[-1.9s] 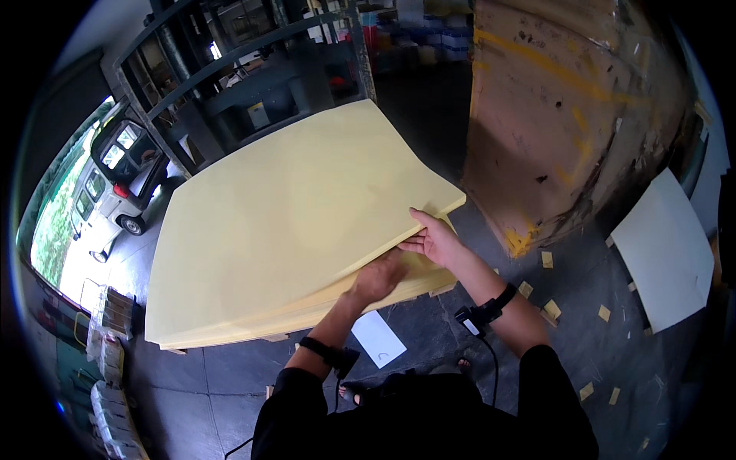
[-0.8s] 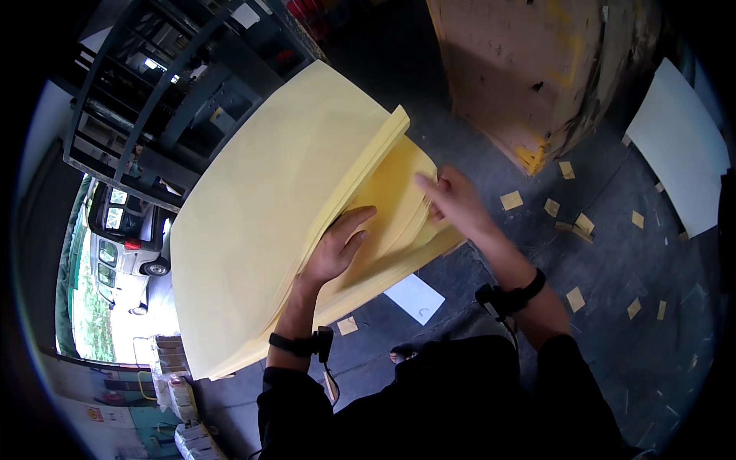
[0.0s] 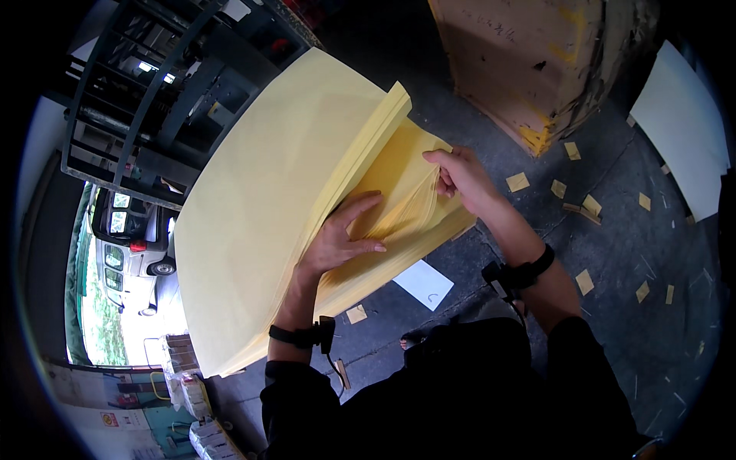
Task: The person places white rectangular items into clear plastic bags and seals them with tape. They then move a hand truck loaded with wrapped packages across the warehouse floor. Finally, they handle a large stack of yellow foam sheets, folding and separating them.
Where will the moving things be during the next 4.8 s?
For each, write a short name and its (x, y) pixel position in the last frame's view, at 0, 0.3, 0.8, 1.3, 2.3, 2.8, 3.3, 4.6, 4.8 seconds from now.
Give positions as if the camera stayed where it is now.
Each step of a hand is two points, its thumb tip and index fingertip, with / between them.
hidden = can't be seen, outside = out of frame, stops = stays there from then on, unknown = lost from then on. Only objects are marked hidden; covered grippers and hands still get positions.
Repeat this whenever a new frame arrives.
left hand: (386, 248)/(377, 197) (385, 246)/(377, 197) (376, 228)/(371, 184) (388, 248)/(376, 211) (387, 243)/(383, 214) (376, 225)/(379, 203) (388, 243)/(386, 210) (393, 243)/(392, 213) (387, 234)/(386, 210)
right hand: (426, 152)/(443, 167) (429, 155)/(441, 168) (430, 156)/(448, 172) (434, 146)/(447, 165) (436, 150)/(448, 166) (433, 159)/(446, 175) (440, 151)/(454, 171) (448, 149)/(460, 172) (431, 167)/(451, 182)

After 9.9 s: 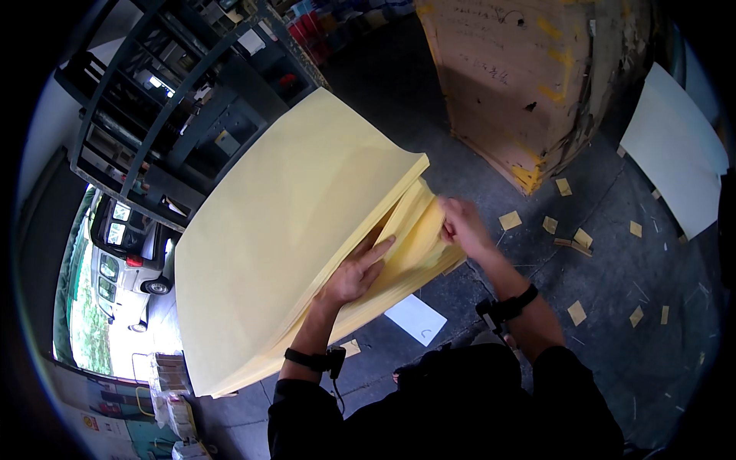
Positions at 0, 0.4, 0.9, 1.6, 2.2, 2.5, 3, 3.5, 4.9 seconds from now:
stack of large yellow sheets: (302, 232) (302, 232) (303, 231) (304, 231) (303, 232) (303, 232) (304, 232) (303, 232) (326, 220)
left hand: (385, 267)/(393, 245) (390, 280)/(396, 249) (386, 269)/(393, 249) (386, 270)/(392, 251) (383, 261)/(395, 244) (394, 278)/(397, 249) (384, 262)/(396, 245) (390, 274)/(398, 248) (387, 273)/(388, 248)
right hand: (434, 207)/(446, 223) (435, 198)/(444, 215) (433, 199)/(442, 214) (434, 201)/(440, 217) (427, 210)/(438, 222) (437, 200)/(444, 216) (431, 208)/(439, 222) (439, 200)/(444, 214) (460, 194)/(456, 202)

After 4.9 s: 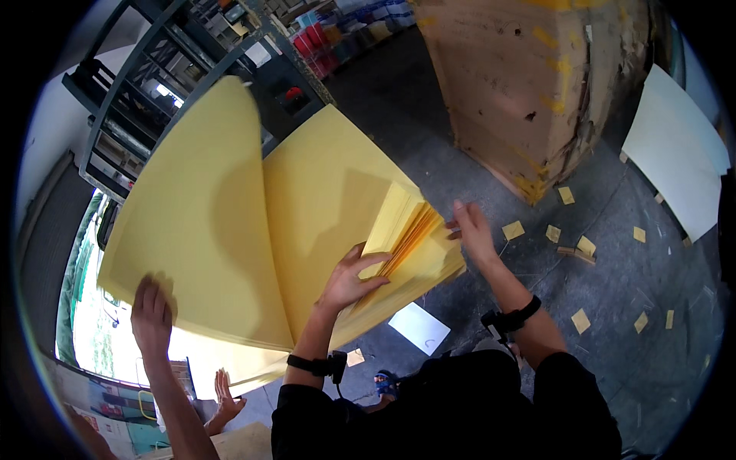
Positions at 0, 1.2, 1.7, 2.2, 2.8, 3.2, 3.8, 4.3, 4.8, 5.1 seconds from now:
stack of large yellow sheets: (328, 230) (302, 238) (292, 271) (288, 274) (285, 261) (295, 257) (290, 263) (284, 254) (283, 244) (290, 236)
left hand: (386, 281)/(388, 256) (419, 300)/(414, 283) (420, 285)/(402, 274) (423, 280)/(400, 268) (420, 280)/(403, 264) (420, 281)/(405, 268) (420, 280)/(401, 265) (421, 285)/(397, 268) (417, 260)/(404, 247) (394, 260)/(386, 240)
right hand: (457, 205)/(454, 213) (391, 232)/(391, 225) (429, 237)/(423, 238) (429, 236)/(423, 236) (435, 256)/(427, 263) (455, 215)/(441, 231) (438, 225)/(434, 229) (431, 222)/(424, 233) (388, 195)/(379, 214) (421, 186)/(417, 211)

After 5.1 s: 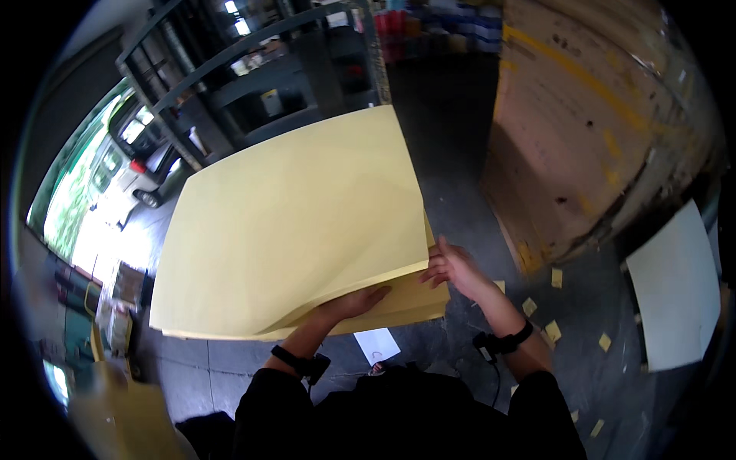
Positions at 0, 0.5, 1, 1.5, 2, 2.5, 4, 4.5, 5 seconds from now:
stack of large yellow sheets: (299, 228) (302, 224) (297, 232) (308, 243) (313, 243) stops
left hand: (386, 290)/(386, 269) (374, 299)/(387, 288) (370, 292)/(382, 280) (356, 279)/(362, 276) (358, 307)/(374, 274) (360, 289)/(379, 275) (364, 306)/(371, 282) (361, 292)/(374, 275) (361, 303)/(375, 282)
right hand: (440, 239)/(425, 256) (438, 300)/(453, 305) (440, 293)/(453, 296) (422, 263)/(430, 275) (434, 254)/(436, 273) (413, 261)/(430, 272) (435, 252)/(435, 275) (428, 256)/(432, 277) (436, 257)/(437, 275)

